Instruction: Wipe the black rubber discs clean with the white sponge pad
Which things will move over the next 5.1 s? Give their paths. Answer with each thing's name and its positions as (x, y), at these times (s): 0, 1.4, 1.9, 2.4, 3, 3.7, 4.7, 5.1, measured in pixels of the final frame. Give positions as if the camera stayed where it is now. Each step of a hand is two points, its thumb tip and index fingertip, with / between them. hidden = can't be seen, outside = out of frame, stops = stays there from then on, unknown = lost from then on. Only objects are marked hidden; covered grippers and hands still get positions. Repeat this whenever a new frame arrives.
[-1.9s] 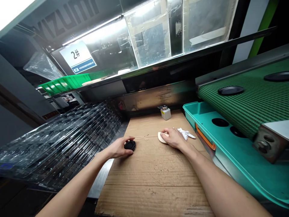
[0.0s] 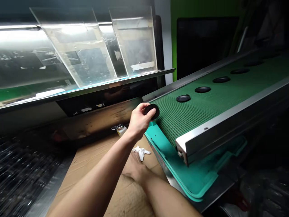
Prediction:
black rubber disc: (152, 112) (105, 166) (105, 166) (108, 166) (106, 167) (108, 164) (110, 167) (110, 167)
small white cloth: (141, 152) (141, 152) (136, 153) (118, 129) (118, 127) hidden (109, 164) (110, 161)
left hand: (156, 111)/(152, 108) (90, 165)/(99, 159) (91, 164)/(99, 159) (91, 164)/(100, 160) (90, 164)/(99, 161) (97, 163)/(104, 159) (99, 162)/(106, 159) (100, 162)/(106, 158)
right hand: (118, 164)/(119, 163) (118, 160)/(124, 160) (133, 156)/(134, 151) (117, 130)/(117, 129) (116, 128)/(117, 127) (101, 176)/(97, 169) (106, 171)/(104, 165) (108, 166)/(109, 160)

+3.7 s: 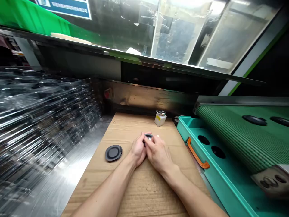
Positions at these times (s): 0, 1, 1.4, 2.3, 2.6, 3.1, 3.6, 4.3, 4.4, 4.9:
black rubber disc: (148, 138) (150, 142) (149, 141) (149, 142) (149, 141) (149, 139) (147, 139) (149, 143) stops
small white cloth: hidden (154, 139) (154, 137) (152, 135) (156, 137) (146, 144) (145, 142) (154, 138) stops
left hand: (144, 132)/(150, 133) (148, 133)/(153, 134) (147, 133)/(152, 133) (149, 133)/(153, 133) (149, 133)/(153, 133) (147, 134)/(152, 132) (148, 134)/(152, 133) (146, 135)/(151, 135) (150, 136)/(154, 136) (147, 135)/(151, 135)
right hand: (149, 146)/(144, 137) (153, 144)/(150, 138) (155, 140)/(153, 135) (155, 139)/(152, 135) (156, 140)/(155, 140) (150, 145)/(148, 144) (150, 143)/(147, 142) (154, 143)/(151, 141) (156, 139)/(152, 137) (157, 142)/(153, 141)

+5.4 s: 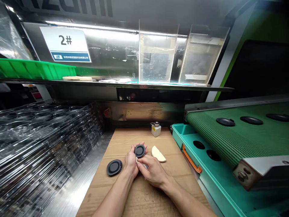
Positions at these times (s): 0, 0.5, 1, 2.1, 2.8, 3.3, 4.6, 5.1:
black rubber disc: (140, 151) (145, 156) (146, 154) (146, 154) (138, 150) (140, 151) (143, 151) (140, 153)
white half-round sponge pad: (158, 155) (158, 155) (158, 155) (158, 155) (158, 155) (140, 155) (145, 153) (146, 153)
small white cloth: (137, 160) (148, 152) (150, 151) (149, 153) (165, 147) (176, 158) stops
left hand: (135, 145)/(139, 144) (144, 147)/(148, 144) (145, 148)/(149, 145) (146, 148)/(149, 145) (133, 145)/(139, 142) (137, 146)/(142, 144) (143, 147)/(149, 146) (141, 147)/(147, 146)
right hand: (140, 164)/(136, 164) (149, 154)/(147, 153) (151, 154)/(150, 155) (151, 154)/(150, 154) (165, 146)/(165, 148) (146, 160)/(142, 154) (145, 157)/(142, 150) (146, 157)/(143, 150)

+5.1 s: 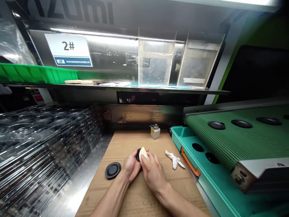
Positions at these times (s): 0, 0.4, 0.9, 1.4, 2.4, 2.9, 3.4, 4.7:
black rubber disc: (139, 155) (145, 157) (144, 154) (144, 159) (142, 155) (142, 151) (139, 154) (146, 155)
white half-round sponge pad: (143, 154) (153, 148) (146, 164) (148, 155) (148, 156) (142, 161) (152, 155) (154, 153)
left hand: (140, 148)/(146, 148) (142, 149)/(147, 150) (143, 150)/(147, 148) (143, 151)/(147, 151) (141, 148)/(147, 148) (140, 149)/(144, 148) (138, 147)/(140, 144) (152, 160)/(141, 139)
right hand: (145, 158)/(142, 151) (152, 152)/(153, 142) (148, 159)/(145, 160) (150, 153)/(149, 150) (148, 153)/(147, 151) (145, 157)/(144, 152) (153, 152)/(152, 150) (154, 152)/(153, 150)

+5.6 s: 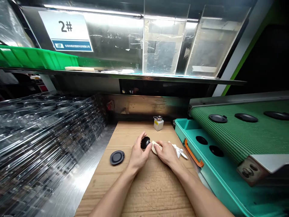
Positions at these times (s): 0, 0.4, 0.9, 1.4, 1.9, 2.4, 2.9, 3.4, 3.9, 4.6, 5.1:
black rubber disc: (145, 143) (140, 142) (149, 148) (148, 148) (148, 148) (149, 147) (148, 147) (144, 143) (141, 142) (147, 147) (141, 142)
white half-round sponge pad: (155, 147) (157, 147) (157, 147) (157, 147) (157, 147) (157, 147) (157, 147) (157, 147) (156, 149) (150, 144) (169, 136)
small white cloth: (179, 151) (170, 145) (154, 139) (155, 143) (156, 149) (154, 147) (150, 142) (155, 146) (162, 148) (178, 154) (178, 154)
left hand: (151, 144)/(146, 132) (136, 136)/(140, 135) (148, 141)/(152, 139) (146, 140)/(150, 139) (148, 141)/(152, 140) (147, 140)/(151, 138) (146, 140)/(149, 137) (140, 138)/(143, 135) (140, 137)/(141, 133) (154, 153)/(145, 130) (139, 137)/(142, 135)
right hand: (155, 144)/(155, 144) (170, 145)/(169, 144) (155, 143)/(154, 145) (155, 144)/(154, 147) (154, 143)/(152, 145) (154, 142)/(151, 142) (152, 146)/(150, 147) (153, 148)/(153, 151) (155, 153)/(153, 148) (152, 149)/(147, 145) (167, 138)/(167, 136)

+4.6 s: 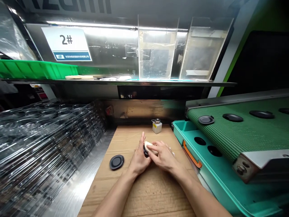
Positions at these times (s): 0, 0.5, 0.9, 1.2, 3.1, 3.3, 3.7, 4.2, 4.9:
black rubber disc: (146, 151) (140, 145) (139, 145) (140, 145) (145, 147) (147, 146) (143, 147) (146, 146) (152, 147)
white half-round sponge pad: (148, 146) (166, 139) (174, 144) stops
small white cloth: (172, 151) (172, 151) (161, 150) (156, 146) (146, 148) (141, 160) (146, 148) (156, 149) (158, 148)
left hand: (153, 156)/(143, 134) (138, 141)/(140, 139) (136, 141)/(141, 139) (138, 141)/(143, 140) (142, 142)/(145, 137) (145, 143)/(148, 140) (141, 143)/(144, 141) (149, 147)/(141, 135) (157, 156)/(141, 135)
right hand: (150, 152)/(146, 149) (165, 141)/(166, 138) (162, 150)/(164, 151) (151, 149)/(151, 146) (151, 147)/(149, 145) (146, 150)/(145, 150) (151, 148)/(150, 149) (159, 146)/(159, 147) (160, 147)/(159, 147)

